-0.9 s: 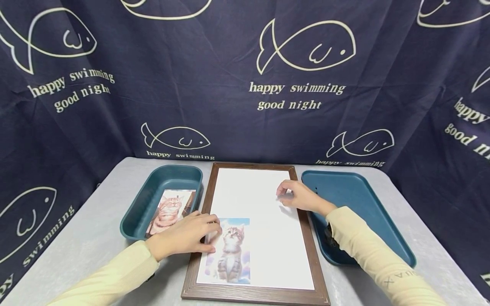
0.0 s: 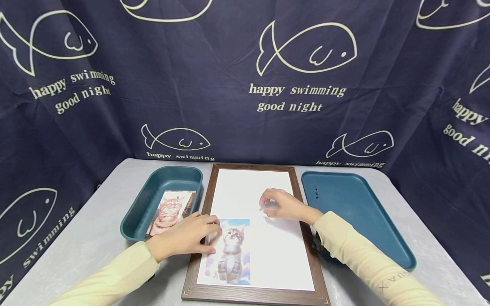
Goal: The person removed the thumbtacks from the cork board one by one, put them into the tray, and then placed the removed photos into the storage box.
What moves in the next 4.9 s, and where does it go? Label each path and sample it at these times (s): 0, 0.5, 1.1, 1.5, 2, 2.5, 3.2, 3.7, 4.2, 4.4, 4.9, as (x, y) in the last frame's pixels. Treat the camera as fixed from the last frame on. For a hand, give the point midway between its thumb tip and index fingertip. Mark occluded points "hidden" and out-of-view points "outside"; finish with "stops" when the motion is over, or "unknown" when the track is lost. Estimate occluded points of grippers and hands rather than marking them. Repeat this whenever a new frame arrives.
gray kitten photo with blue sky background: (228, 250) (228, 250) (228, 250) (228, 250) (228, 250) (228, 249) (229, 248) (229, 247) (230, 244) (230, 243) (231, 241)
left hand: (222, 245) (221, 244) (221, 245) (221, 245) (221, 244) (221, 245) (222, 239) (215, 221) (199, 203) (191, 198) (167, 189)
right hand: (267, 209) (258, 215) (252, 221) (250, 222) (249, 223) (248, 223) (248, 223) (248, 221) (247, 217) (247, 215) (247, 212)

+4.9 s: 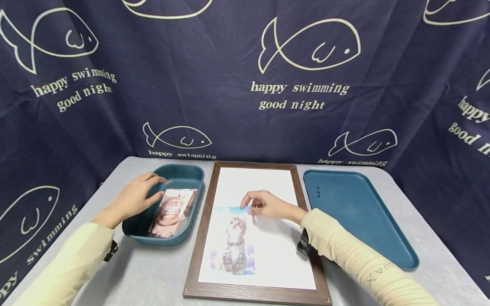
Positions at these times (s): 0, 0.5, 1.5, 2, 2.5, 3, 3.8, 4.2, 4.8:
gray kitten photo with blue sky background: (233, 239) (234, 236) (230, 220) (224, 208) (214, 199) (201, 195) (179, 194) (172, 196) (172, 207)
left hand: (169, 187) (153, 186) stops
right hand: (249, 211) (252, 207) (251, 193) (245, 184) (237, 176) (226, 172) (205, 172) (198, 174) (192, 180)

